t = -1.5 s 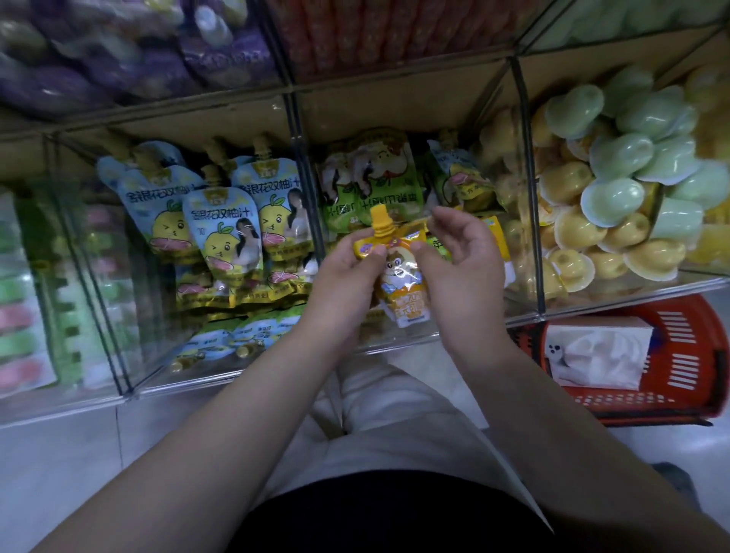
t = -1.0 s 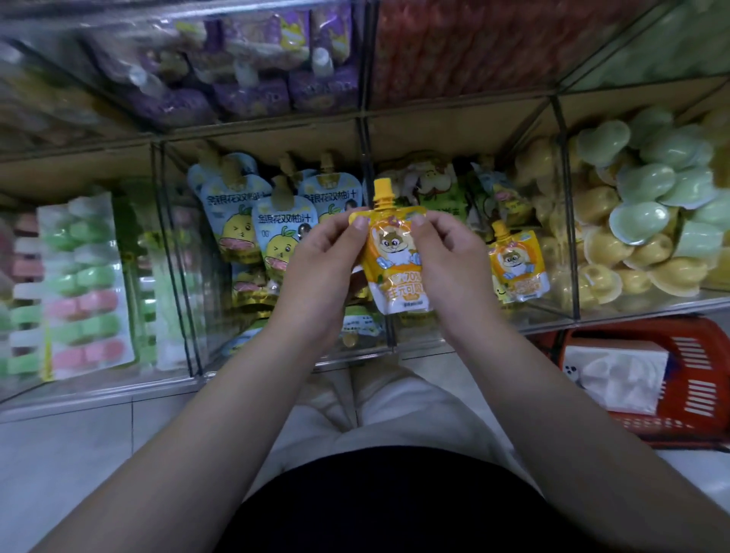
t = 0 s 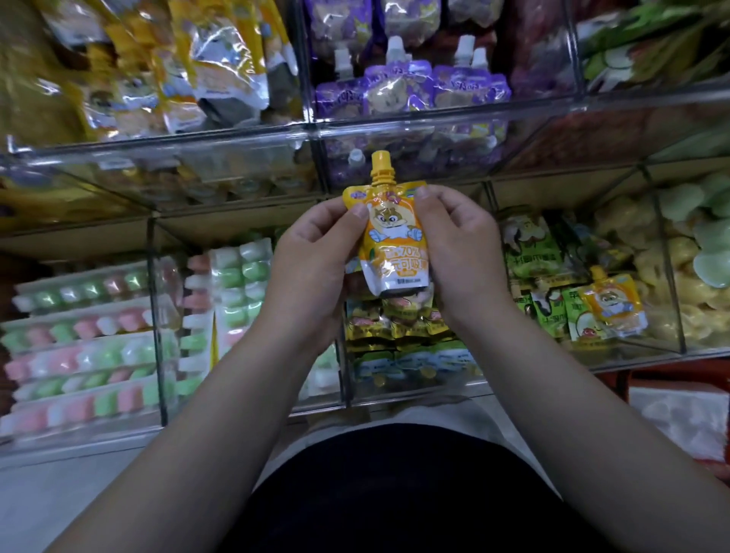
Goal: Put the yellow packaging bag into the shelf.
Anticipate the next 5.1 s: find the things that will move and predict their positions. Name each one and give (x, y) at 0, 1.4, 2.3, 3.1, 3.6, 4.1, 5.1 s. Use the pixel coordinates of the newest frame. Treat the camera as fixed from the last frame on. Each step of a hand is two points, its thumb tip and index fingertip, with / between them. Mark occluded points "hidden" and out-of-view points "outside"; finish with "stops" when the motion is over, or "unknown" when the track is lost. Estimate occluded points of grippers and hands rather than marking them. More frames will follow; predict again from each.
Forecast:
yellow spouted pouch with cartoon: (392, 231) outside outside outside outside outside outside
left hand: (367, 206)/(380, 205) outside outside outside outside outside outside
right hand: (416, 189)/(401, 203) outside outside outside outside outside outside

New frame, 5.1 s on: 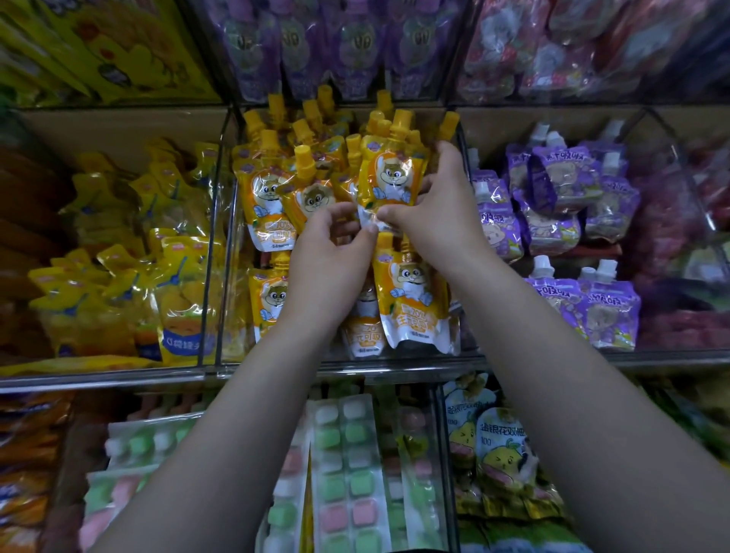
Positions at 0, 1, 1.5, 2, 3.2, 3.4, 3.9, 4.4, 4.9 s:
yellow spouted pouch with cartoon: (391, 179) (374, 190) (378, 208) (377, 190) (388, 191) (388, 191) (388, 191) (388, 191) hidden
left hand: (371, 216)/(354, 196) (365, 215)/(371, 249) (371, 215)/(367, 259) (362, 217)/(367, 205) (395, 243)/(398, 198) (471, 268)/(457, 210) (665, 326)/(617, 263) outside/(694, 333) outside/(714, 384)
right hand: (372, 206)/(434, 137) (387, 233)/(395, 199) (389, 234)/(395, 206) (392, 198)/(402, 205) (511, 234)/(475, 206) (575, 258)/(524, 226) outside/(665, 280) outside outside

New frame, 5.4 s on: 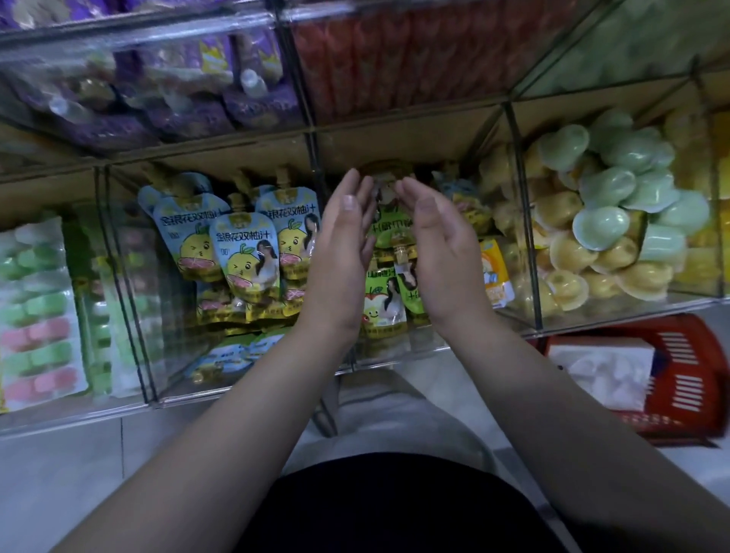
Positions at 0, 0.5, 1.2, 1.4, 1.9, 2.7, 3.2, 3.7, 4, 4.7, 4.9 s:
yellow spouted pouch with cartoon: (492, 274) (492, 274) (452, 286) (448, 292) (422, 283) (326, 254) (187, 237) (7, 204) outside outside outside
left hand: (350, 195)/(355, 167) (405, 215)/(414, 198) (445, 224)/(443, 238) (450, 273)/(440, 251) (409, 252)/(398, 244) (288, 226)/(296, 224) (128, 213)/(132, 182) outside outside outside outside
right hand: (417, 194)/(400, 180) (448, 222)/(437, 208) (471, 255)/(469, 239) (456, 260)/(469, 239) (421, 251)/(431, 246) (337, 204)/(333, 223) (188, 172)/(185, 199) outside outside outside outside

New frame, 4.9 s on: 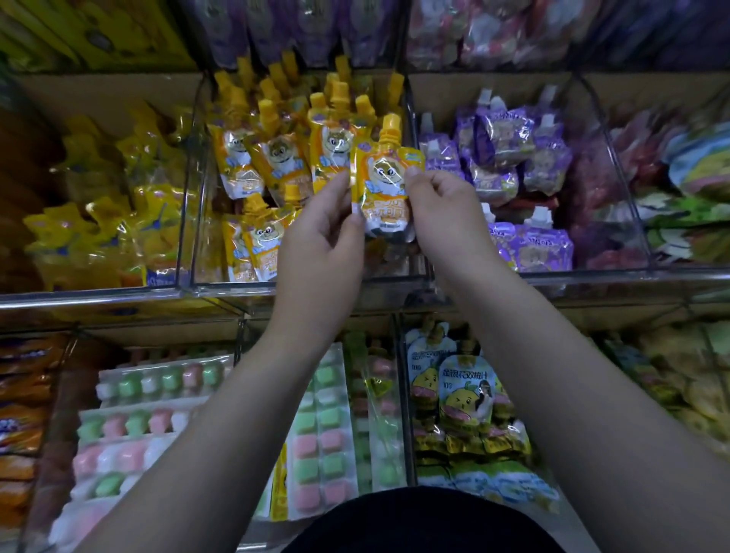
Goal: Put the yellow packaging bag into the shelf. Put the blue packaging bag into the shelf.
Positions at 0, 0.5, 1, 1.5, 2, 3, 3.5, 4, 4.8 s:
yellow spouted pouch with cartoon: (386, 186) (376, 171) (378, 165) (395, 184) (395, 184) (395, 184) hidden hidden hidden
left hand: (354, 211)/(340, 164) (380, 223)/(345, 169) (373, 212)/(360, 166) (388, 190)/(383, 148) (505, 218)/(483, 174) outside/(678, 257) (711, 347)/(688, 313) (672, 332)/(653, 315) (635, 334)/(627, 337)
right hand: (409, 161)/(398, 198) (397, 141)/(409, 138) (373, 168)/(400, 136) (441, 175)/(441, 143) (582, 204)/(549, 170) outside/(697, 257) outside/(711, 309) outside/(703, 323) (670, 344)/(648, 342)

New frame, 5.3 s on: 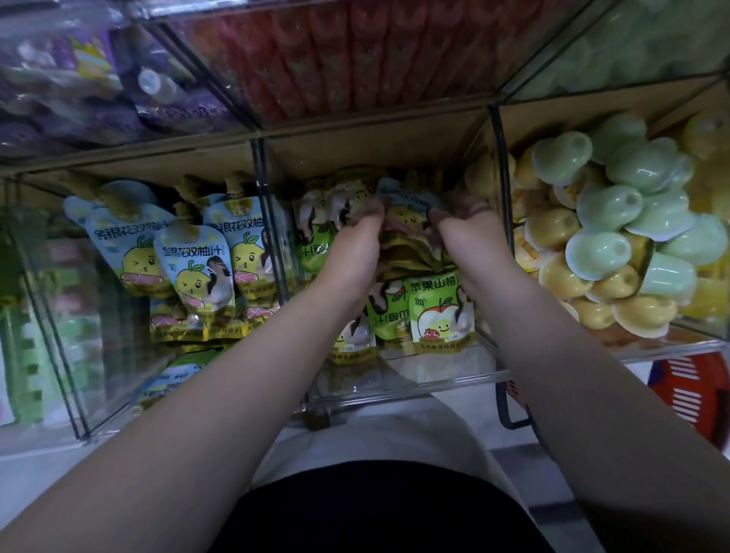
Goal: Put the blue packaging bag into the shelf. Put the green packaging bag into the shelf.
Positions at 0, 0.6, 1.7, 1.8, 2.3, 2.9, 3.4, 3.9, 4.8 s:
blue spouted juice pouch: (407, 217) (351, 239) (207, 283) (214, 281) (222, 288) (239, 332) stops
left hand: (384, 202)/(399, 203) (322, 259)/(328, 197) (172, 293)/(197, 256) (179, 297)/(202, 254) (178, 292)/(195, 258) (81, 279)/(121, 232) outside/(30, 161) outside unknown
right hand: (431, 211)/(440, 190) (380, 232)/(396, 199) (228, 259)/(225, 249) (228, 254)/(231, 246) (232, 251)/(244, 240) (143, 257)/(180, 219) unknown

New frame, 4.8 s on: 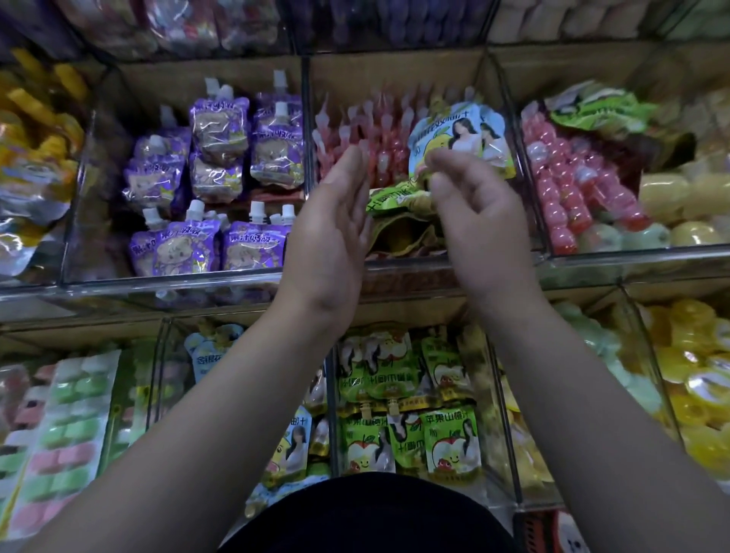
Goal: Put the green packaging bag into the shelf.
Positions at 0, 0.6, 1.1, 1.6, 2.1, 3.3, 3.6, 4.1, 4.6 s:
green spouted apple juice pouch: (397, 198) (385, 201) (379, 204) (379, 217) (375, 282) (417, 389) (419, 384) (415, 364) (421, 365)
left hand: (342, 177)/(359, 147) (354, 194)/(356, 168) (358, 194)/(356, 174) (367, 250)/(324, 169) (358, 334)/(295, 229) (399, 406)/(395, 360) (403, 389)/(385, 352) (408, 377)/(395, 347) (400, 361)/(409, 350)
right hand: (432, 175)/(427, 153) (414, 196)/(409, 179) (405, 200)/(400, 181) (439, 217)/(442, 189) (410, 305)/(421, 263) (446, 397)/(446, 372) (443, 382)/(445, 358) (436, 368)/(441, 350) (445, 348)/(439, 332)

